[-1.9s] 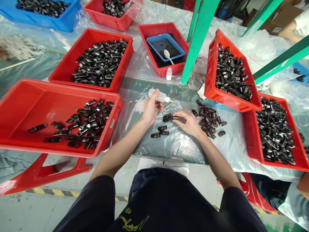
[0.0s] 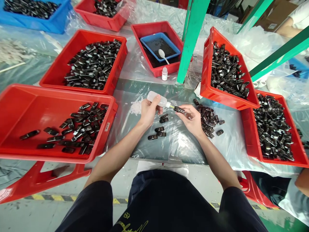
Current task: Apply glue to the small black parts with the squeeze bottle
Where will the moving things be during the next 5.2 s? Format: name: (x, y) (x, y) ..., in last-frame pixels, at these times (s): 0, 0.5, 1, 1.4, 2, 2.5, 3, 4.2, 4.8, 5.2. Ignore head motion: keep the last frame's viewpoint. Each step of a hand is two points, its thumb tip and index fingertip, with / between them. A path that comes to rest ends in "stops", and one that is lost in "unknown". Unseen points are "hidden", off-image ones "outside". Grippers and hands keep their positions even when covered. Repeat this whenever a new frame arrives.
translucent squeeze glue bottle: (158, 99) (159, 99) (158, 99) (159, 99) (154, 97) (152, 96) (154, 97) (157, 99) (160, 101) (160, 101)
small black plastic part: (180, 110) (180, 110) (180, 111) (179, 110) (171, 119) (164, 116) stops
small black plastic part: (191, 113) (191, 113) (191, 113) (191, 113) (191, 113) (194, 110) (187, 111) (178, 111) stops
left hand: (162, 91)/(161, 103) (162, 92)/(161, 104) (162, 92)/(161, 104) (162, 91)/(162, 104) (153, 87)/(156, 100) (150, 85)/(156, 99) (152, 87)/(157, 99) (160, 90)/(160, 102) (164, 95)/(163, 106) (164, 95)/(162, 107)
right hand: (176, 113)/(178, 108) (176, 112)/(178, 108) (176, 113)/(178, 109) (176, 113)/(177, 109) (167, 120)/(165, 116) (192, 111)/(193, 109) (186, 112)/(182, 111) (176, 114)/(175, 112) stops

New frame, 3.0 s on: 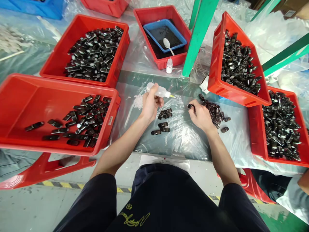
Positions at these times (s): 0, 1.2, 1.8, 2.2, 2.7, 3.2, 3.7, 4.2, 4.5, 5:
translucent squeeze glue bottle: (158, 90) (162, 93) (165, 95) (165, 95) (164, 94) (164, 94) (163, 93) (163, 93) (164, 93) (159, 90)
small black plastic part: (192, 107) (183, 107) (183, 109) (184, 108) (184, 108) (186, 107) (186, 107) (185, 107) (185, 108) (183, 111)
left hand: (157, 80)/(161, 93) (166, 83)/(165, 96) (170, 88)/(167, 100) (170, 89)/(167, 101) (170, 88)/(166, 101) (168, 87)/(167, 99) (168, 86)/(166, 98) (169, 87)/(166, 99) (169, 88)/(166, 99) (162, 82)/(162, 95)
right hand: (190, 108)/(187, 106) (181, 109)/(179, 108) (182, 110)/(179, 109) (182, 110)/(179, 108) (187, 107)/(176, 109) (181, 110)/(178, 104) (182, 110)/(176, 108) (182, 110)/(176, 109) (182, 111)/(176, 110) (177, 112)/(181, 117)

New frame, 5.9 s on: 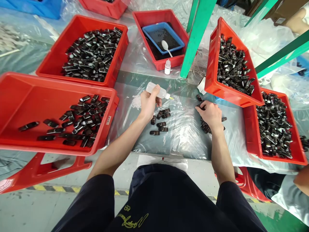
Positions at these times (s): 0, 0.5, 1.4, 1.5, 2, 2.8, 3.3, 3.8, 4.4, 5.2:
translucent squeeze glue bottle: (157, 91) (157, 91) (157, 91) (157, 91) (158, 91) (159, 92) (160, 93) stops
small black plastic part: (202, 107) (188, 111) (187, 104) (190, 105) (183, 115) (179, 107) (180, 107) (179, 107) (180, 108) (182, 106)
left hand: (160, 83)/(160, 95) (161, 82)/(160, 96) (159, 82)/(160, 95) (160, 82)/(160, 95) (161, 82)/(161, 96) (162, 83)/(161, 96) (165, 86)/(161, 98) (167, 89)/(165, 101) (169, 90)/(164, 101) (165, 88)/(165, 98)
right hand: (197, 108)/(201, 109) (182, 111)/(181, 108) (186, 104)/(184, 102) (187, 104)/(184, 105) (178, 114)/(181, 120) (179, 109)/(174, 108) (180, 108)/(175, 109) (181, 109)/(175, 110) (180, 110)/(174, 110) (178, 109)/(176, 103)

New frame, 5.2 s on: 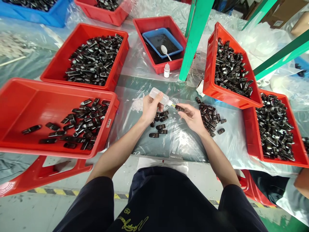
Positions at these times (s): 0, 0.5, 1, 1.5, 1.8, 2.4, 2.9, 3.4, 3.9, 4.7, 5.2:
translucent squeeze glue bottle: (160, 97) (160, 97) (160, 97) (160, 96) (160, 96) (160, 96) (155, 93) (155, 93) stops
small black plastic part: (181, 109) (183, 108) (183, 108) (183, 108) (183, 108) (183, 108) (175, 120) (174, 127) stops
small black plastic part: (198, 100) (198, 100) (198, 100) (198, 100) (198, 100) (198, 100) (198, 100) (198, 100) (198, 103) (196, 106) (196, 110)
left hand: (164, 91)/(163, 100) (163, 91)/(164, 98) (161, 91)/(164, 98) (163, 91)/(163, 100) (163, 92)/(162, 100) (162, 90)/(163, 100) (154, 84)/(158, 97) (155, 83)/(159, 97) (155, 84)/(159, 97) stops
right hand: (176, 112)/(175, 105) (179, 110)/(180, 105) (179, 110)/(181, 105) (179, 110)/(181, 105) (179, 110)/(181, 105) (179, 110)/(181, 105) (170, 123)/(168, 119) (183, 112)/(183, 108) (198, 103)/(196, 102) (197, 97)/(192, 101) (188, 108)/(189, 110)

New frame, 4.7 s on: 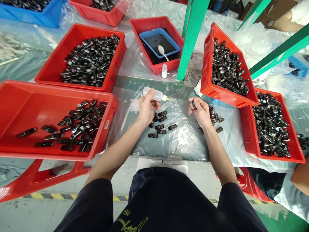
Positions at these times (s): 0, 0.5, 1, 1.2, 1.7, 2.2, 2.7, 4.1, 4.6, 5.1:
translucent squeeze glue bottle: (154, 94) (155, 95) (155, 95) (156, 96) (156, 95) (157, 96) (159, 97) (159, 97) (159, 97) (157, 93)
small black plastic part: (194, 105) (194, 109) (192, 106) (190, 103) (183, 107) (183, 109) (183, 108) (180, 108) (180, 108) (187, 102)
left hand: (153, 84)/(158, 98) (155, 86)/(159, 98) (155, 86)/(159, 99) (156, 88)/(159, 100) (157, 88)/(160, 100) (158, 89)/(160, 100) (161, 91)/(162, 101) (162, 92)/(162, 101) (161, 91)/(162, 100) (162, 93)/(155, 91)
right hand: (195, 97)/(190, 101) (186, 108)/(187, 109) (191, 103)/(186, 103) (188, 103)/(187, 99) (179, 109)/(179, 102) (178, 109)/(174, 107) (179, 109)/(175, 108) (181, 110)/(174, 106) (181, 110)/(175, 106) (186, 105)/(184, 103)

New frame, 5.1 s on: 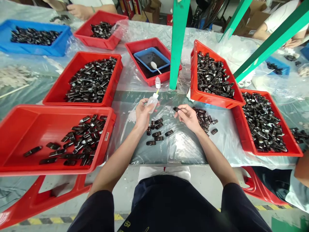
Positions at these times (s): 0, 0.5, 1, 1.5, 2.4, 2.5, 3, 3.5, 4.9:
translucent squeeze glue bottle: (152, 103) (128, 94) (129, 95) (132, 96) stops
small black plastic part: (177, 109) (176, 112) (177, 112) (171, 113) (154, 100) (150, 100) (153, 100) (163, 106) (177, 107)
left hand: (156, 103)/(150, 101) (137, 94)/(127, 91) (131, 94)/(120, 87) (172, 115)/(171, 113) (154, 102)/(150, 100) (152, 101)/(148, 100) (155, 99)/(151, 100) (163, 106)/(161, 104) (158, 106)/(157, 107)
right hand: (178, 111)/(178, 109) (173, 113)/(173, 112) (175, 114)/(174, 112) (173, 115)/(173, 114) (291, 110)/(290, 109) (289, 96)/(287, 99) unknown

